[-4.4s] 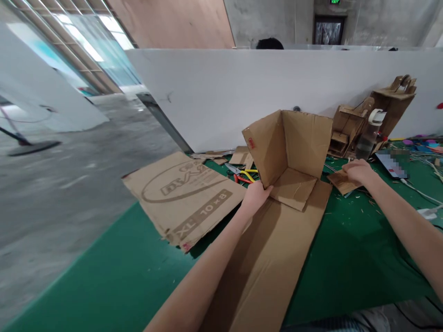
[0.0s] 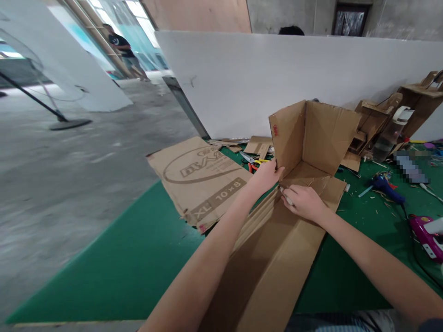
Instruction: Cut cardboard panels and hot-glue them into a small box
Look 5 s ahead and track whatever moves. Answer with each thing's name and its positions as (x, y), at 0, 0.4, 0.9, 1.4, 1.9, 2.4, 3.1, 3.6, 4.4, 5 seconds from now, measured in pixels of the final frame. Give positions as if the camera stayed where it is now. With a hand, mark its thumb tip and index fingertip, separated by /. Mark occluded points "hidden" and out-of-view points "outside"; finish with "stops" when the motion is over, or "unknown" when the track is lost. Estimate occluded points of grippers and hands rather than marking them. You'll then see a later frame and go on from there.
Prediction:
three-sided cardboard box corner: (310, 148) (310, 147) (310, 147) (309, 149) (309, 148) (309, 148) (314, 145) (314, 145) (314, 145) (294, 133)
white marker pen: (285, 196) (283, 191) (316, 201) (345, 181) (347, 181) (358, 182) (339, 180) (332, 185) (331, 181) (342, 181)
left hand: (282, 168)/(279, 170) (282, 168)/(279, 169) (282, 168)/(280, 168) (282, 168)/(280, 168) (282, 167)/(279, 167) (282, 167)/(280, 167) (332, 192)/(333, 198) (309, 170)/(312, 169) (306, 171)/(305, 157) (268, 153)/(267, 158)
right hand: (284, 197)/(286, 198) (281, 196)/(281, 194) (312, 200)/(309, 202) (340, 179)/(337, 178) (340, 178)/(338, 179) (352, 180)/(348, 175) (328, 196)/(324, 195) (334, 201)/(330, 204) (332, 198)/(330, 201) (340, 198)/(341, 199)

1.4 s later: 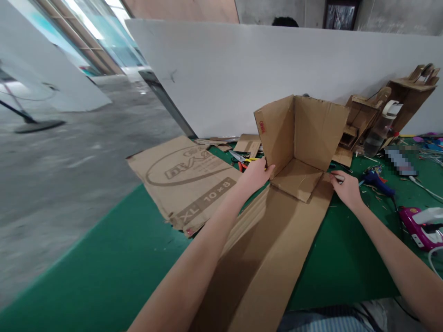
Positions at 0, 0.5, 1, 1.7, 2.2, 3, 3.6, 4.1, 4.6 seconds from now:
three-sided cardboard box corner: (300, 146) (300, 145) (300, 145) (303, 142) (303, 142) (303, 142) (283, 129) (221, 115) (207, 112)
white marker pen: (337, 177) (339, 177) (350, 177) (329, 177) (322, 182) (321, 178) (333, 177) (352, 164) (347, 178)
left hand: (273, 166)/(271, 166) (273, 166)/(270, 166) (273, 165)/(271, 165) (322, 189)/(325, 195) (300, 168)/(303, 166) (296, 168)/(295, 154) (257, 152)/(256, 156) (215, 147)/(216, 151) (214, 149)/(217, 153)
right hand: (332, 175)/(329, 175) (332, 175)/(330, 175) (344, 176)/(341, 171) (319, 193)/(315, 192) (325, 198)/(321, 201) (323, 195)/(322, 198) (331, 195)/(333, 196) (343, 180)/(343, 177) (303, 174)/(299, 170)

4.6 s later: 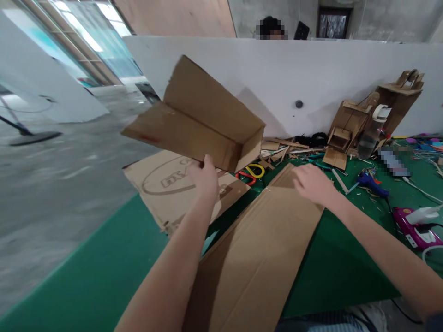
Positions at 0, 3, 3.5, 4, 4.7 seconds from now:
three-sided cardboard box corner: (201, 122) (209, 130) (215, 144) (217, 150) (217, 150)
long plain cardboard sheet: (256, 251) (256, 251) (256, 251) (258, 241) (251, 241)
orange and yellow scissors: (249, 173) (298, 176) (336, 172) (346, 169) (359, 166)
left hand: (209, 157)/(212, 161) (200, 157)/(203, 152) (219, 166)/(220, 166) (241, 170)/(234, 172) (274, 169)/(275, 165)
right hand: (297, 179)/(293, 175) (298, 186)/(300, 193) (321, 188)/(325, 183) (328, 177)/(334, 179) (340, 172)/(341, 173)

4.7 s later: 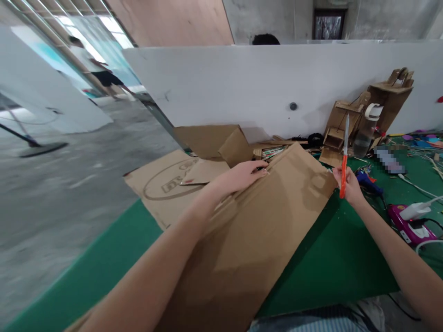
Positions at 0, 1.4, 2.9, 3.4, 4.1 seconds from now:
long plain cardboard sheet: (246, 242) (241, 87) (191, 63) (227, 74) (229, 78)
orange and yellow scissors: (344, 164) (350, 181) (316, 191) stops
left hand: (267, 170)/(269, 167) (266, 229)/(257, 209) (216, 120)/(206, 106) (238, 124)/(234, 115) (236, 123)/(234, 122)
right hand: (332, 171)/(335, 172) (332, 174)/(328, 170) (308, 203)/(315, 199) (309, 204)/(314, 198) (308, 202)/(310, 197)

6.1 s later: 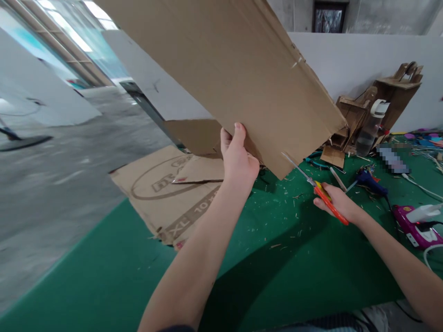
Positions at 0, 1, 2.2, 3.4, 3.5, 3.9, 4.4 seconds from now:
long plain cardboard sheet: (228, 65) (233, 65) (240, 67) (243, 70) (249, 72) (247, 71) (246, 76)
left hand: (240, 121)/(236, 121) (242, 120)/(240, 121) (248, 124)/(244, 122) (253, 128)/(251, 130) (255, 129)/(254, 131) (257, 130)/(253, 130) (258, 133)/(255, 135)
right hand: (311, 201)/(316, 196) (312, 199)/(320, 179) (310, 199)/(315, 184) (312, 200)/(315, 185) (312, 200)/(315, 185) (311, 196)/(319, 195) (312, 201)/(315, 186)

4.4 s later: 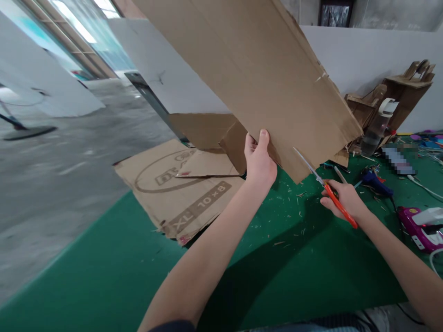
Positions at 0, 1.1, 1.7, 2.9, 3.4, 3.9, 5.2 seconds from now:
long plain cardboard sheet: (258, 69) (268, 70) (270, 71) (149, 40) (187, 36) (211, 42) (223, 32)
orange and yellow scissors: (327, 188) (331, 190) (328, 191) (335, 195) (325, 186) (326, 183) (323, 184)
left hand: (267, 128)/(263, 130) (274, 130)/(270, 132) (275, 129)/(271, 132) (133, 83)/(135, 72) (175, 80)/(163, 77) (209, 97)/(203, 104) (252, 118)/(244, 114)
right hand: (318, 200)/(321, 184) (320, 202)/(322, 190) (319, 194)/(329, 198) (316, 200)/(318, 197) (327, 194)/(328, 178) (328, 188)/(328, 174) unknown

